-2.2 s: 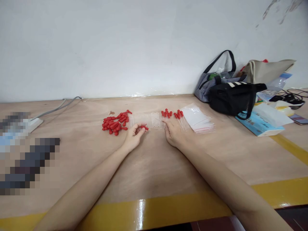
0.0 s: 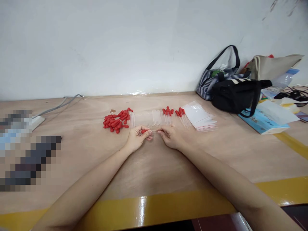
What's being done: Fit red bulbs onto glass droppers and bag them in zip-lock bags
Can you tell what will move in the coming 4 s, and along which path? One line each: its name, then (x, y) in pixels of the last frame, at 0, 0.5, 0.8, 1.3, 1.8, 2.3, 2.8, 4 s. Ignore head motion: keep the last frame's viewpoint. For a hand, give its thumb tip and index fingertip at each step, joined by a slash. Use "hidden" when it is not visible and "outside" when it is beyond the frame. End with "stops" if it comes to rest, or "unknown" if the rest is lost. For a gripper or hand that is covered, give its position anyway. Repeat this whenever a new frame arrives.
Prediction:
red rubber bulb: (145, 131) (147, 133) (148, 134) (148, 133) (155, 123) (180, 110) stops
glass dropper tube: (154, 131) (156, 132) (156, 134) (157, 132) (164, 126) (184, 118) hidden (184, 119)
left hand: (153, 132)/(150, 131) (152, 135)/(152, 132) (153, 137)/(153, 134) (152, 136)/(153, 133) (153, 136)/(150, 126) (152, 136)/(151, 131) (149, 133)/(149, 131) (137, 124)/(136, 120)
right hand: (159, 132)/(157, 133) (160, 132)/(158, 136) (158, 134)/(157, 138) (159, 132)/(157, 136) (166, 126)/(165, 128) (181, 114)/(182, 114) (175, 120)/(177, 122) (170, 121)/(164, 117)

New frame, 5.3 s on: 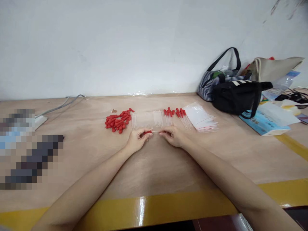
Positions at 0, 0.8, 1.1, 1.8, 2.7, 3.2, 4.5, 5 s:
red rubber bulb: (147, 132) (149, 135) (156, 119) (174, 112) stops
glass dropper tube: (157, 132) (158, 134) (165, 124) (176, 120) hidden hidden (176, 120) (176, 120)
left hand: (152, 134)/(152, 132) (154, 137)/(155, 135) (150, 132)/(147, 123) (150, 134)/(150, 132) (150, 134)/(150, 133) (140, 126)/(140, 126) (147, 127)/(143, 125) (149, 128)/(147, 126)
right hand: (160, 134)/(158, 136) (159, 134)/(160, 137) (167, 124)/(165, 125) (172, 117)/(173, 117) (174, 120)/(173, 122) (173, 122)/(175, 124) (166, 124)/(164, 123) (164, 127)/(162, 127)

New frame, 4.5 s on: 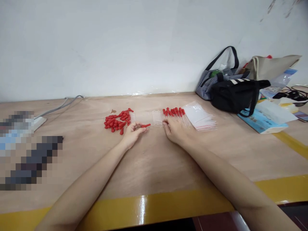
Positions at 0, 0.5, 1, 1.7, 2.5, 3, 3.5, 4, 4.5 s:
red rubber bulb: (145, 126) (148, 126) (146, 127) (148, 134) (148, 129) (176, 108) stops
glass dropper tube: (161, 121) (160, 125) (157, 128) (157, 132) (157, 129) (180, 116) hidden hidden hidden
left hand: (146, 127)/(143, 125) (149, 128)/(146, 126) (152, 130)/(151, 127) (153, 136)/(153, 135) (152, 132)/(150, 125) (152, 133)/(150, 127) (153, 134)/(151, 129) stops
right hand: (166, 123)/(163, 123) (163, 127)/(161, 126) (159, 131)/(158, 131) (160, 132)/(158, 134) (161, 128)/(158, 129) (180, 114)/(180, 114) (168, 116)/(170, 119) (175, 114)/(178, 117) (173, 119)/(175, 121)

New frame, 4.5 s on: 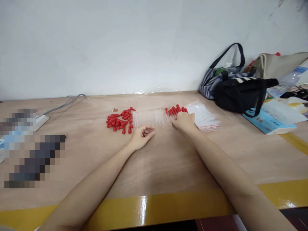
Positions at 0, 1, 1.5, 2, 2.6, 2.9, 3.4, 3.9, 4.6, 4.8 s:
red rubber bulb: hidden (125, 118) (151, 130) (151, 132) (152, 138) (152, 138) (174, 105) (177, 107) hidden hidden
glass dropper tube: hidden (175, 114) (161, 129) (160, 132) (160, 137) (161, 137) (180, 113) (181, 115) hidden hidden
left hand: (155, 134)/(154, 129) (128, 123)/(130, 117) (156, 132)/(154, 129) (154, 133)/(156, 131) (156, 139)/(157, 139) (156, 139)/(157, 138) (149, 130)/(149, 126) (150, 132)/(151, 130) (149, 131)/(150, 129) (136, 124)/(137, 121)
right hand: (175, 118)/(177, 120) (174, 116)/(172, 117) (168, 132)/(164, 133) (165, 134)/(161, 135) (165, 136)/(164, 138) (164, 136)/(162, 138) (181, 115)/(179, 116) (178, 113)/(179, 115) (171, 114)/(174, 117) (171, 116)/(173, 119)

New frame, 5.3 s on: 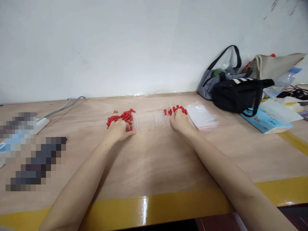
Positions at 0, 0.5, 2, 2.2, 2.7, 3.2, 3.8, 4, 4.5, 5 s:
red rubber bulb: (130, 129) (146, 135) (151, 130) (151, 131) (154, 137) (153, 138) (153, 140) (153, 140) (150, 135) (174, 109)
glass dropper tube: (172, 109) (169, 124) (161, 131) (160, 132) (161, 136) (161, 137) (160, 140) (161, 140) (160, 136) (180, 116)
left hand: (134, 132)/(127, 133) (146, 138)/(145, 137) (154, 133)/(154, 130) (153, 133)/(154, 130) (156, 138)/(157, 139) (157, 140)/(156, 140) (158, 142)/(156, 142) (158, 142)/(157, 142) (152, 136)/(150, 127) (151, 137)/(150, 133)
right hand: (173, 113)/(175, 114) (174, 126)/(170, 124) (165, 133)/(163, 133) (164, 133)/(161, 134) (165, 135)/(163, 138) (165, 137)/(163, 138) (162, 139)/(163, 143) (162, 139)/(164, 145) (162, 135)/(161, 139) (176, 113)/(177, 117)

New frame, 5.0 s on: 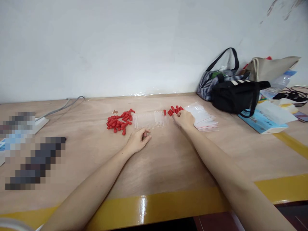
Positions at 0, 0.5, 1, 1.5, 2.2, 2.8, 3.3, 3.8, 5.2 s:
red rubber bulb: hidden hidden hidden (125, 126) (152, 134) (153, 137) (154, 141) (152, 138) (172, 109)
glass dropper tube: hidden hidden hidden (168, 118) (162, 132) (160, 136) (162, 139) (160, 138) (175, 117)
left hand: (150, 137)/(150, 133) (150, 137)/(150, 135) (132, 123)/(129, 123) (126, 133)/(123, 132) (156, 136)/(156, 135) (156, 138)/(158, 139) (158, 143)/(158, 144) (156, 140)/(157, 140) (152, 135)/(153, 134)
right hand: (175, 114)/(177, 118) (167, 115)/(170, 119) (165, 112)/(169, 117) (171, 123)/(168, 120) (165, 133)/(161, 133) (164, 137)/(159, 136) (165, 139)/(162, 140) (162, 139)/(161, 140) (166, 112)/(168, 117)

